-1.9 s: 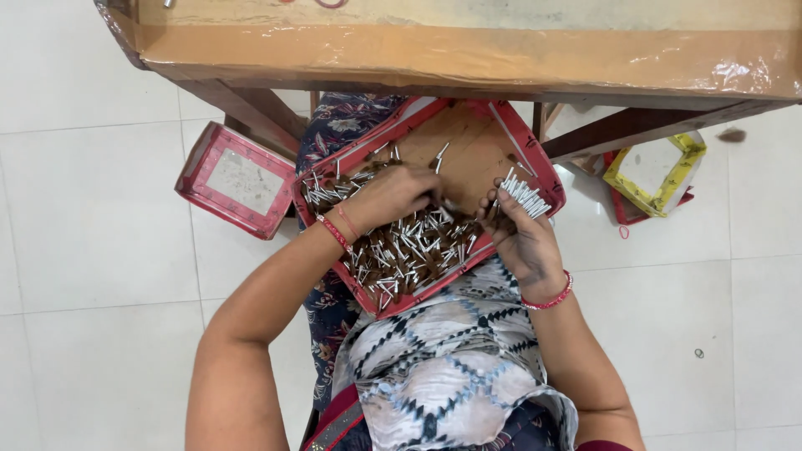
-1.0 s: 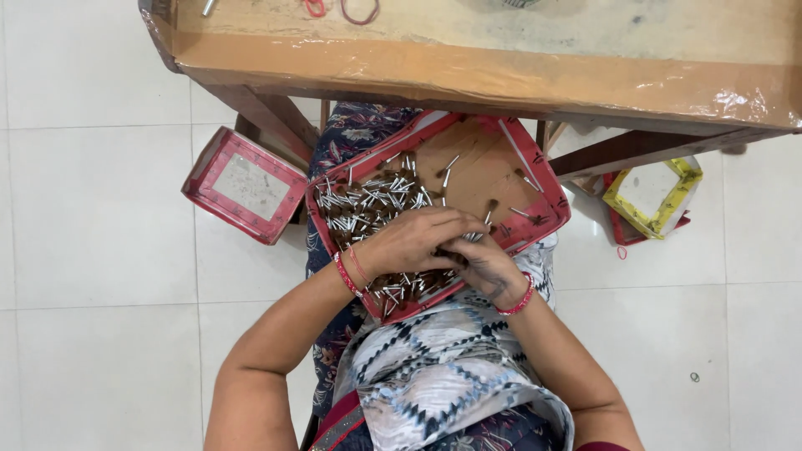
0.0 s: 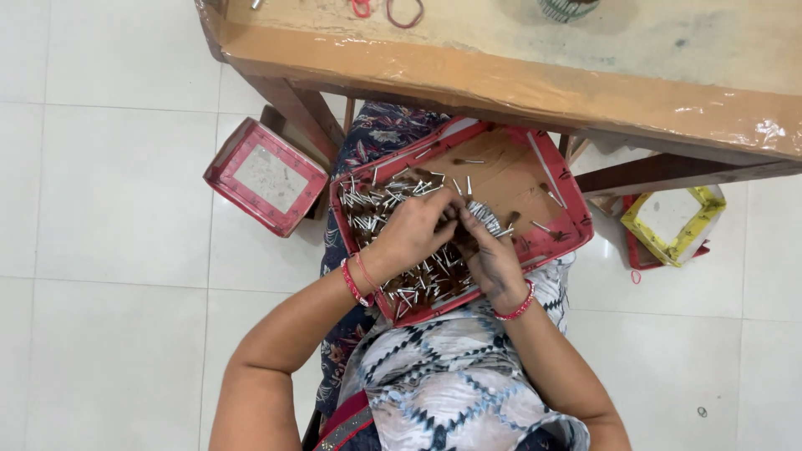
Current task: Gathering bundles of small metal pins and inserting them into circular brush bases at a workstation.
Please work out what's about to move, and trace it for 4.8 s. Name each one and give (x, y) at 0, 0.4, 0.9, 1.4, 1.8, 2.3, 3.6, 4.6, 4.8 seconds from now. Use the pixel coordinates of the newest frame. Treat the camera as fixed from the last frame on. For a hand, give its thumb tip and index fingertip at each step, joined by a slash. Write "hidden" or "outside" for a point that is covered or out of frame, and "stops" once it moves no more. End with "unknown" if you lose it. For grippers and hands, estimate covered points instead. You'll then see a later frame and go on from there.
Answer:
bundle of metal brush heads: (480, 222) (489, 230) (487, 225) (476, 237) (472, 256) (465, 242) stops
left hand: (453, 224)/(457, 204) (438, 176)/(435, 162) (451, 251)/(469, 235) (451, 233)/(460, 218) (460, 287)/(485, 247) (405, 187)/(404, 172) (454, 277)/(460, 218) (421, 216)/(422, 202) (383, 189)/(387, 174)
right hand: (468, 215)/(467, 202) (473, 226)/(472, 221) (479, 222)/(471, 218) (460, 241)/(455, 224) (455, 253)/(450, 235) (448, 241)/(447, 243) (462, 235)/(454, 227) (452, 242)/(447, 233) (454, 241)/(455, 233)

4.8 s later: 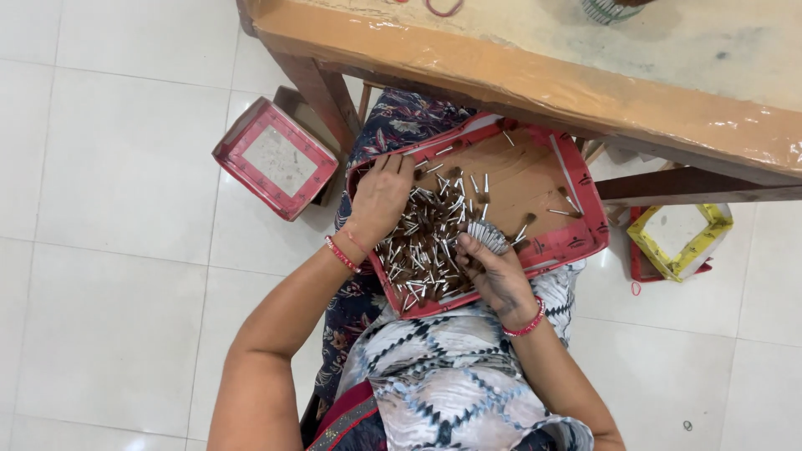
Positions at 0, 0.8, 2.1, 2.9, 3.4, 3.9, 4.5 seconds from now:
bundle of metal brush heads: (484, 239) (494, 227) (495, 232) (485, 253) (479, 245) (460, 238) (473, 237)
left hand: (400, 181)/(405, 166) (454, 207)/(455, 190) (462, 236)/(461, 217) (466, 276)/(502, 233) (362, 197)/(377, 182) (423, 235)/(429, 218) (438, 265)/(448, 252)
right hand: (467, 239)/(468, 231) (485, 221)/(479, 216) (483, 230)/(479, 219) (466, 248)/(463, 226) (463, 246)/(457, 240) (446, 237)/(439, 229) (462, 235)/(453, 229)

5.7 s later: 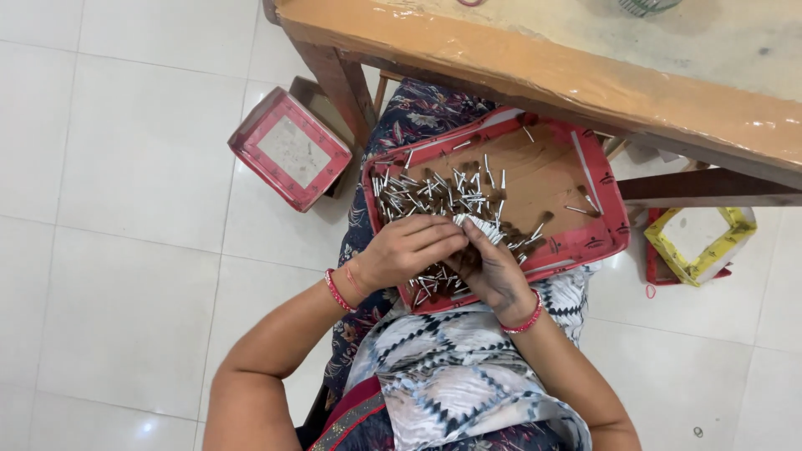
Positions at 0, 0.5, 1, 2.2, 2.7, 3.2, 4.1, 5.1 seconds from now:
bundle of metal brush heads: (479, 233) (502, 227) (502, 228) (487, 239) (535, 233) (511, 221) (571, 235) (545, 241)
large red-edged cardboard tray: (494, 205) (494, 205) (494, 205) (494, 205) (494, 205) (494, 205) (471, 199) (469, 198)
left hand: (443, 248)/(459, 234) (457, 220)/(462, 195) (466, 220)/(464, 205) (483, 274)/(508, 206) (460, 172)/(485, 167) (481, 225)/(484, 200) (396, 265)/(376, 252) (483, 254)/(482, 234)
right hand: (472, 224)/(459, 226) (488, 221)/(482, 213) (486, 220)/(479, 213) (470, 244)/(465, 225) (526, 226)/(516, 222) (499, 211)/(490, 202) (560, 223)/(561, 214) (532, 236)/(523, 227)

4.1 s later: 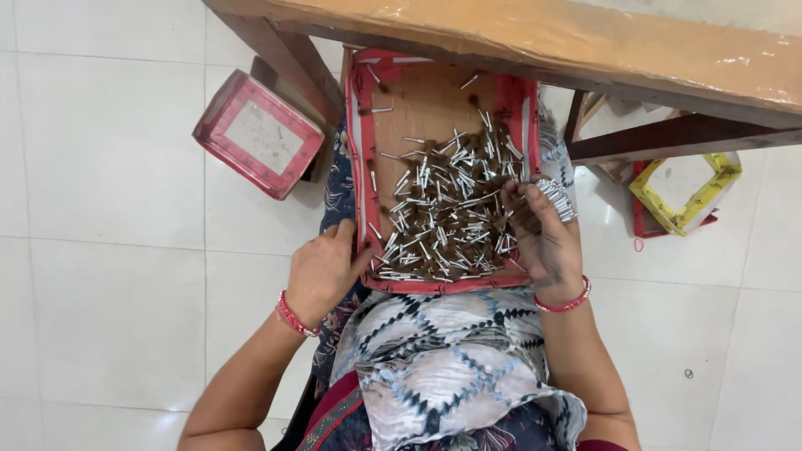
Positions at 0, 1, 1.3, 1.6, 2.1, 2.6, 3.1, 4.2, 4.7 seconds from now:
bundle of metal brush heads: (546, 203) (522, 210) (532, 221) (495, 221) (490, 219) (478, 224) (485, 220) (509, 227) (494, 219)
left hand: (370, 250)/(348, 239) (456, 231)/(453, 210) (450, 220)/(445, 208) (463, 237)/(456, 224) (455, 245)/(467, 233) (447, 229)/(467, 207) (465, 273)/(474, 200) (434, 181)/(446, 164) (456, 231)/(456, 215)
right hand: (534, 191)/(535, 181) (508, 206)/(499, 198) (516, 219)/(512, 206) (478, 218)/(473, 204) (479, 217)/(468, 208) (449, 236)/(455, 211) (474, 220)/(468, 205) (494, 225)/(491, 213) (471, 218)/(472, 205)

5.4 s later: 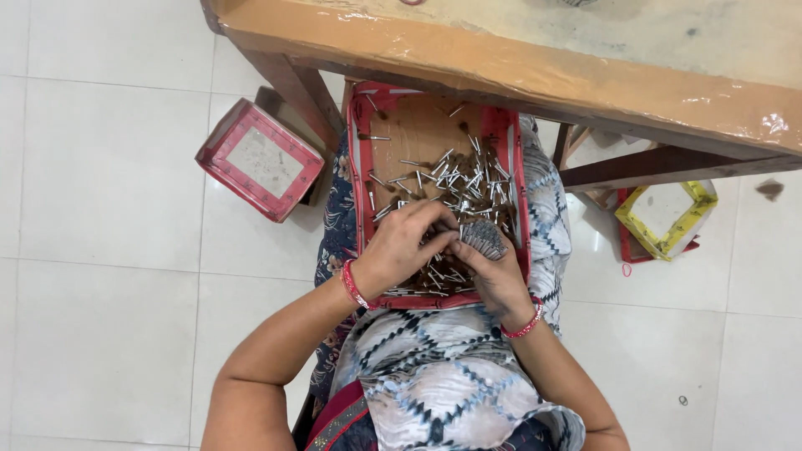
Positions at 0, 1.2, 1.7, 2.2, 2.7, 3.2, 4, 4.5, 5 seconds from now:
bundle of metal brush heads: (480, 239) (497, 237) (488, 232) (502, 230) (497, 225) (494, 228) (501, 217) (501, 229) (499, 227)
left hand: (452, 238)/(450, 222) (470, 162)/(469, 147) (474, 266)/(486, 207) (427, 178)/(431, 160) (453, 236)/(453, 220) (435, 161)/(426, 151) (475, 224)/(483, 200) (453, 168)/(462, 156) (486, 170)/(490, 155)
right hand: (460, 246)/(463, 229) (482, 236)/(482, 225) (471, 240)/(471, 216) (484, 231)/(481, 220) (481, 222)/(483, 208) (473, 233)/(476, 213) (484, 216)/(486, 201) (484, 230)/(485, 220) (482, 225)/(484, 213)

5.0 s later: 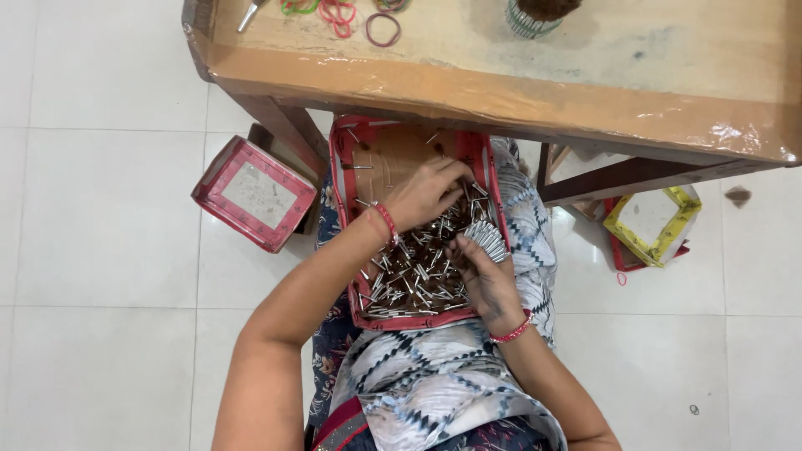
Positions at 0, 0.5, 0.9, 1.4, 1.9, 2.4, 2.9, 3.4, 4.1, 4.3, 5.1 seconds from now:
bundle of metal brush heads: (481, 243) (484, 238) (471, 250) (464, 253) (480, 241) (480, 239) (482, 233) (481, 243) (473, 255) (460, 260) (469, 238)
left hand: (463, 190)/(466, 176) (455, 223)/(451, 214) (460, 286)/(479, 209) (463, 229)/(468, 202) (455, 217)/(464, 202) (422, 149)/(430, 129) (443, 192)/(446, 172) (440, 192)/(441, 176) (455, 288)/(485, 237) (451, 281)/(470, 236) (414, 194)/(408, 186)
right hand: (465, 242)/(467, 231) (469, 235)/(473, 221) (453, 258)/(456, 227) (449, 260)/(447, 247) (479, 227)/(467, 223) (464, 240)/(466, 230) (467, 229)/(470, 219) (466, 241)/(465, 233) (452, 260)/(457, 230) (449, 264)/(445, 250) (452, 238)/(454, 227)

